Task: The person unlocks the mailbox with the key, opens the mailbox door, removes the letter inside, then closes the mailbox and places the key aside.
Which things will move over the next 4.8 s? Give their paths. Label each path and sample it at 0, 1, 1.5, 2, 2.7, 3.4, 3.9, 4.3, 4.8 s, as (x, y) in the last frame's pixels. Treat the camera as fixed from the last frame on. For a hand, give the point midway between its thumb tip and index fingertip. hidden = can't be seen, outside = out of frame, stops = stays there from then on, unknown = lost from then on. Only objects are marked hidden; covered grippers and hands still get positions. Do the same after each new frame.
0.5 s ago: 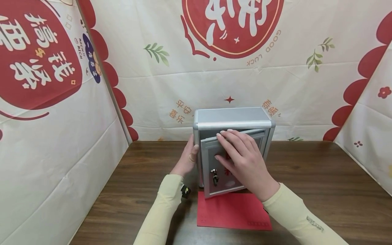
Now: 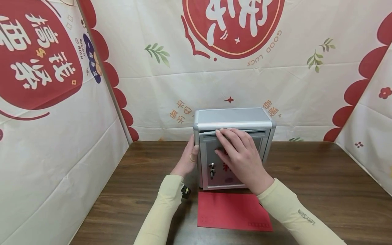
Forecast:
right hand: (223, 141) (224, 141) (225, 144) (228, 159) (221, 174) stops

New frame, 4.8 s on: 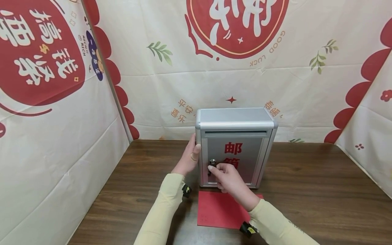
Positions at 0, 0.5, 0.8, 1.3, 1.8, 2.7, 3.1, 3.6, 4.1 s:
bunch of black-headed keys: (211, 168) (211, 168) (211, 168) (210, 172) (216, 176) (260, 196) (270, 199) (274, 198) (274, 198)
right hand: (219, 173) (219, 172) (218, 172) (217, 175) (224, 180) (267, 196) (281, 196) stops

